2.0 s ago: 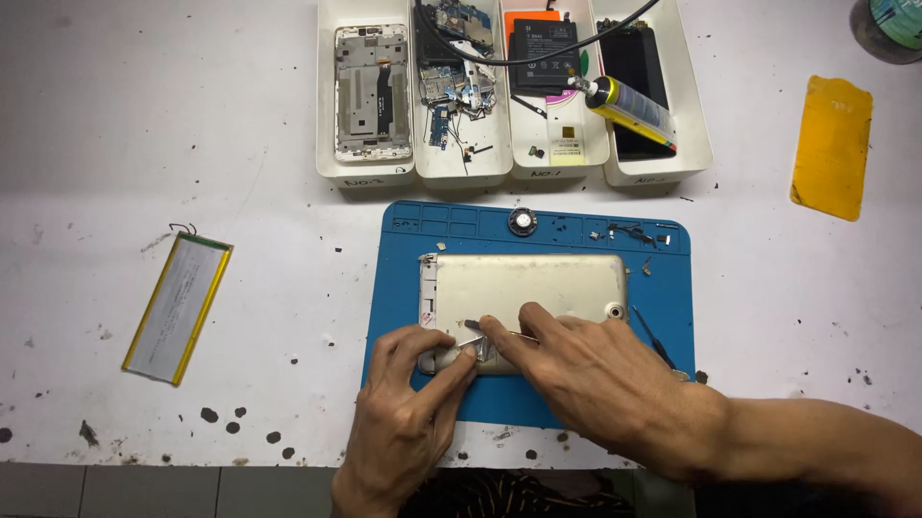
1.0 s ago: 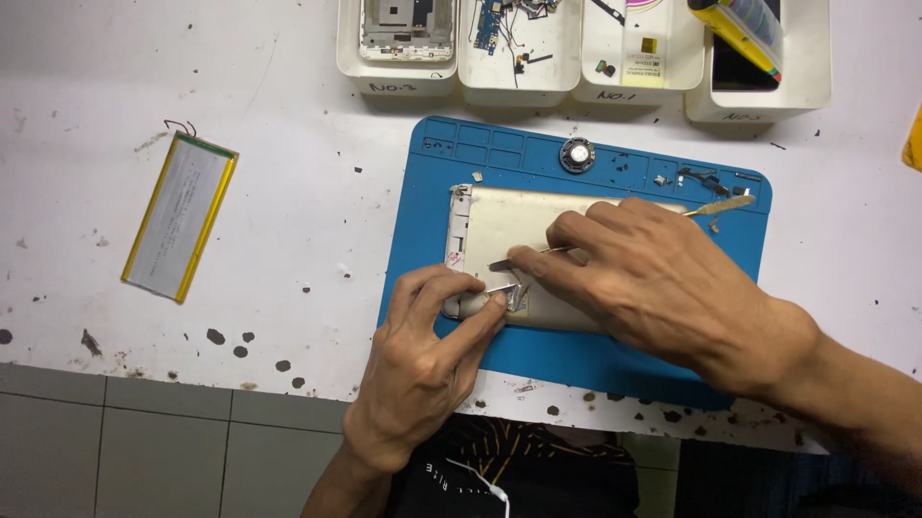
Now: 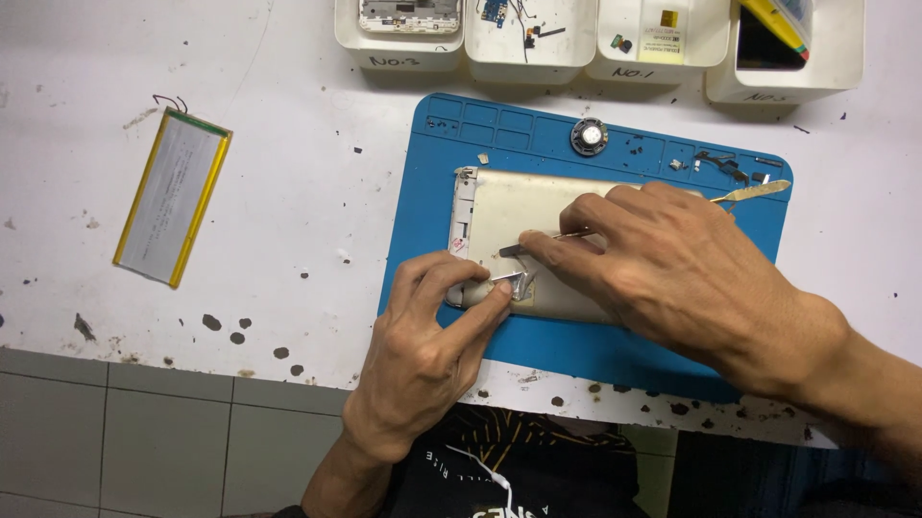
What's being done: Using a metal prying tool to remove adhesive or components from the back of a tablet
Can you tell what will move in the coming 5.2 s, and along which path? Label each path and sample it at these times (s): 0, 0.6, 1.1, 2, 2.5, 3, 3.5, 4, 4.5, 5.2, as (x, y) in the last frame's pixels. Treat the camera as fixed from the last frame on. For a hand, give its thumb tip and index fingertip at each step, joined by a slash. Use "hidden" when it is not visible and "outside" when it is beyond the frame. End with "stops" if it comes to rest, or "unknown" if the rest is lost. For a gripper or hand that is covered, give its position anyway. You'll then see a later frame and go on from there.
long brass-colored metal prying tool: (644, 219) (672, 234) (711, 146) (630, 158) (628, 161) (624, 164) (629, 165) (626, 160) stops
left hand: (503, 305)/(508, 284) (508, 295)/(508, 282) (513, 243)/(520, 237) (442, 332)/(508, 295) (441, 326)/(506, 292) stops
right hand: (583, 253)/(529, 233) (604, 264)/(549, 261) (585, 208)/(569, 193) (549, 216)/(564, 205) (544, 218)/(562, 204) (542, 220)/(559, 207) (544, 218)/(563, 206) (546, 216)/(562, 198) (545, 218)/(560, 198) (542, 222)/(556, 202)

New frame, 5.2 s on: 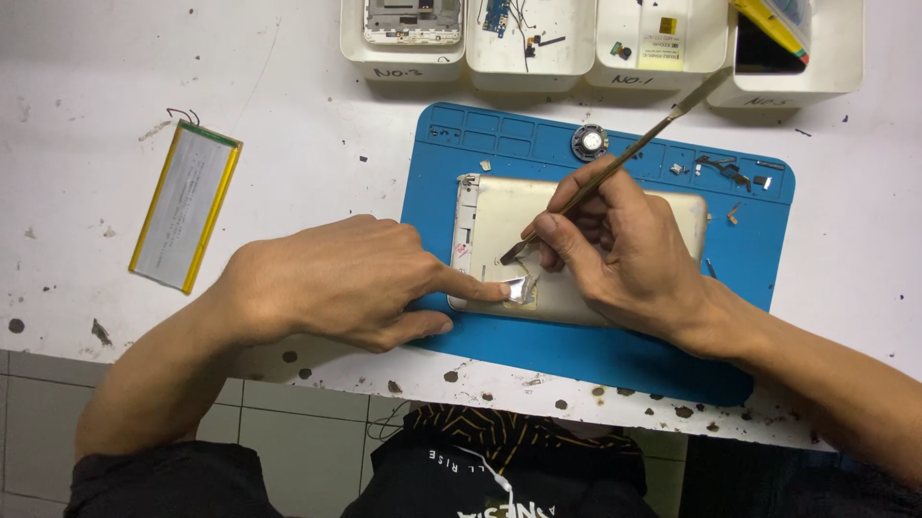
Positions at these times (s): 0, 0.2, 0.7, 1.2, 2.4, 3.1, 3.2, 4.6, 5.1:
left hand: (441, 322)/(506, 295) (442, 325)/(508, 280) (414, 397)/(409, 422) (422, 402)/(416, 386) (416, 433)/(414, 413) (361, 439)/(371, 433) (397, 398)/(400, 365) (474, 310)/(489, 187) (474, 311)/(489, 186)

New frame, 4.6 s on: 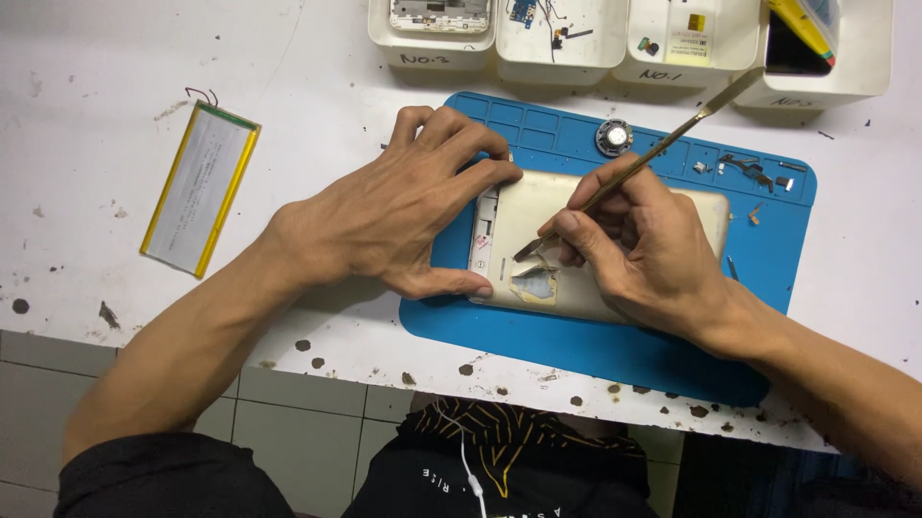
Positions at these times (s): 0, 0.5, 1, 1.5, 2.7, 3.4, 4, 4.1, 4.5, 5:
long brass-colored metal prying tool: (640, 163) (662, 148) (655, 155) (655, 155) (657, 152) (651, 156) (657, 156) (657, 159) (656, 163) (646, 170)
right hand: (563, 217)/(576, 205) (574, 207)/(591, 193) (568, 213)/(585, 199) (570, 211)/(587, 197) (573, 209)/(589, 196) (571, 213)/(585, 197) (570, 213)/(587, 199) (567, 217)/(586, 201) (566, 220)/(586, 205) (560, 224)/(580, 211)

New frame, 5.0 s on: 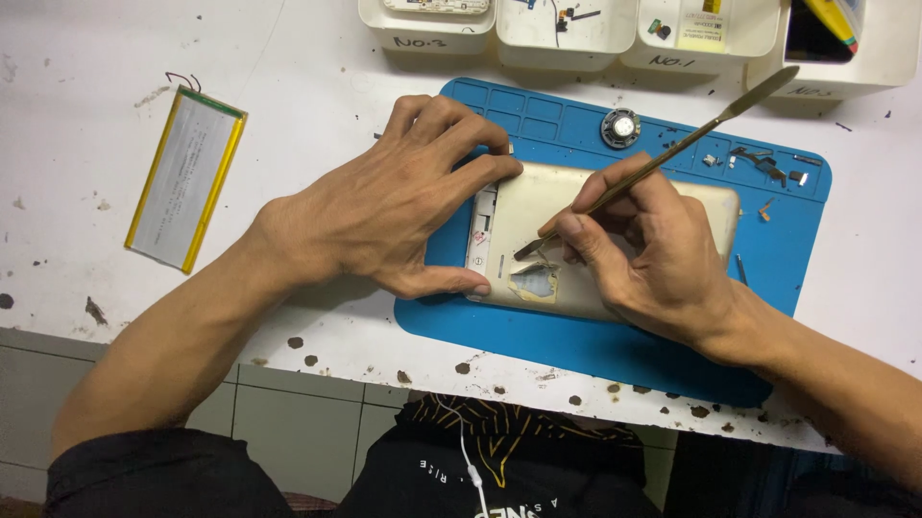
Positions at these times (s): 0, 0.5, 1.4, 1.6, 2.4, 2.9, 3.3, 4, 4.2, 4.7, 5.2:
long brass-colored metal prying tool: (655, 164) (658, 159) (663, 155) (661, 155) (668, 144) (658, 153) (662, 149) (651, 158) (651, 160) (638, 171) (687, 117)
left hand: (491, 299)/(513, 169) (489, 296)/(512, 169) (489, 299)/(511, 169) (489, 297)/(512, 169) (491, 299)/(513, 169) (490, 299)/(512, 169) (487, 298)/(512, 169) (489, 299)/(510, 169) (489, 298)/(511, 169) (490, 297)/(512, 170) (484, 357)/(544, 249)
right hand: (563, 220)/(584, 206) (566, 214)/(586, 202) (568, 214)/(589, 198) (567, 215)/(588, 199) (574, 202)/(594, 190) (570, 210)/(588, 196) (570, 209)/(589, 195) (560, 217)/(580, 201) (559, 218)/(579, 202) (555, 231)/(571, 216) (632, 178)/(612, 178)

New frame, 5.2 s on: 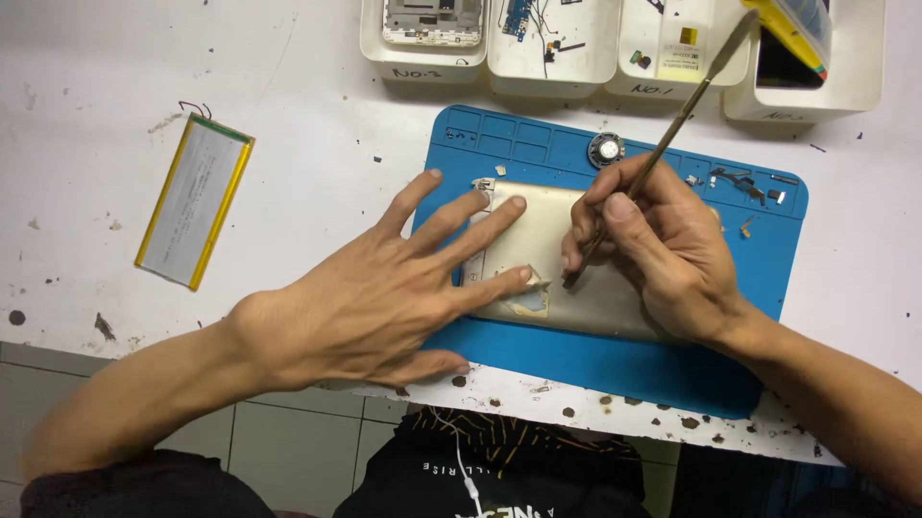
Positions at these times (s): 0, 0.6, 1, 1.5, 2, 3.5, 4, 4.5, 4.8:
long brass-colored metal prying tool: (660, 148) (661, 152) (666, 153) (667, 166) (649, 168) (621, 164) stops
left hand: (476, 372)/(532, 269) (484, 342)/(477, 282) (495, 364)/(466, 347) (528, 286)/(522, 281) (517, 274)/(519, 287) (525, 265)/(524, 280) (523, 265)/(524, 281) (525, 267)/(527, 274) (538, 285)/(525, 282)
right hand: (612, 203)/(594, 203) (619, 195)/(600, 196) (619, 192)/(603, 194) (607, 206)/(601, 205) (576, 235)/(588, 198) (563, 236)/(587, 206) (562, 237)/(586, 211) (560, 241)/(583, 211) (566, 232)/(576, 218)

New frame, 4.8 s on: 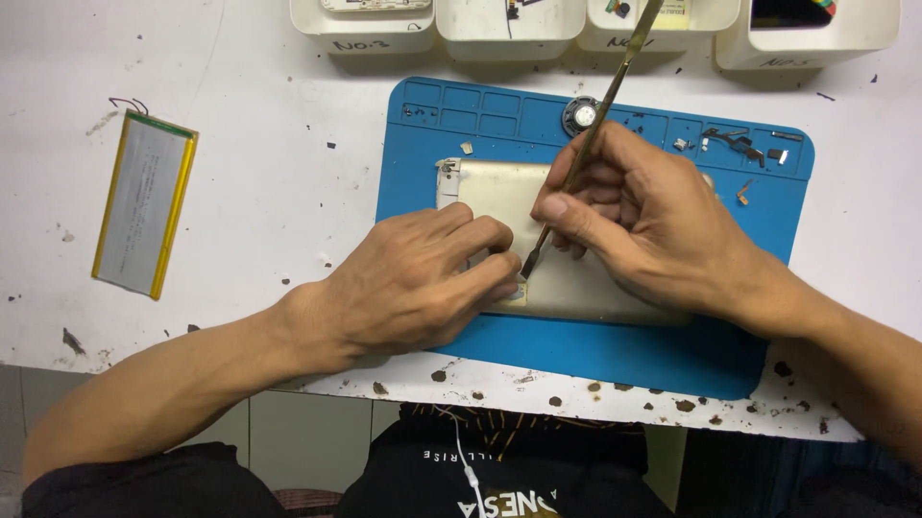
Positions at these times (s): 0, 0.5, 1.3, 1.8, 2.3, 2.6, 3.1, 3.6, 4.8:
long brass-colored metal prying tool: (594, 129) (599, 132) (588, 140) (609, 134) (602, 135) (601, 134) (610, 118) (631, 207) (628, 379)
left hand: (513, 270)/(500, 267) (500, 256)/(503, 269) (500, 252)/(507, 264) (508, 256)/(502, 265) (501, 252)/(506, 263) (501, 251)/(504, 263) (469, 290)/(507, 277) (474, 301)/(496, 277) (475, 313)/(493, 279)
right hand: (540, 210)/(552, 193) (553, 190)/(563, 191) (542, 205)/(557, 206) (555, 192)/(566, 188) (545, 203)/(557, 198) (544, 205)/(559, 201) (549, 204)/(565, 148) (572, 261)/(573, 228) (583, 356)/(549, 328)

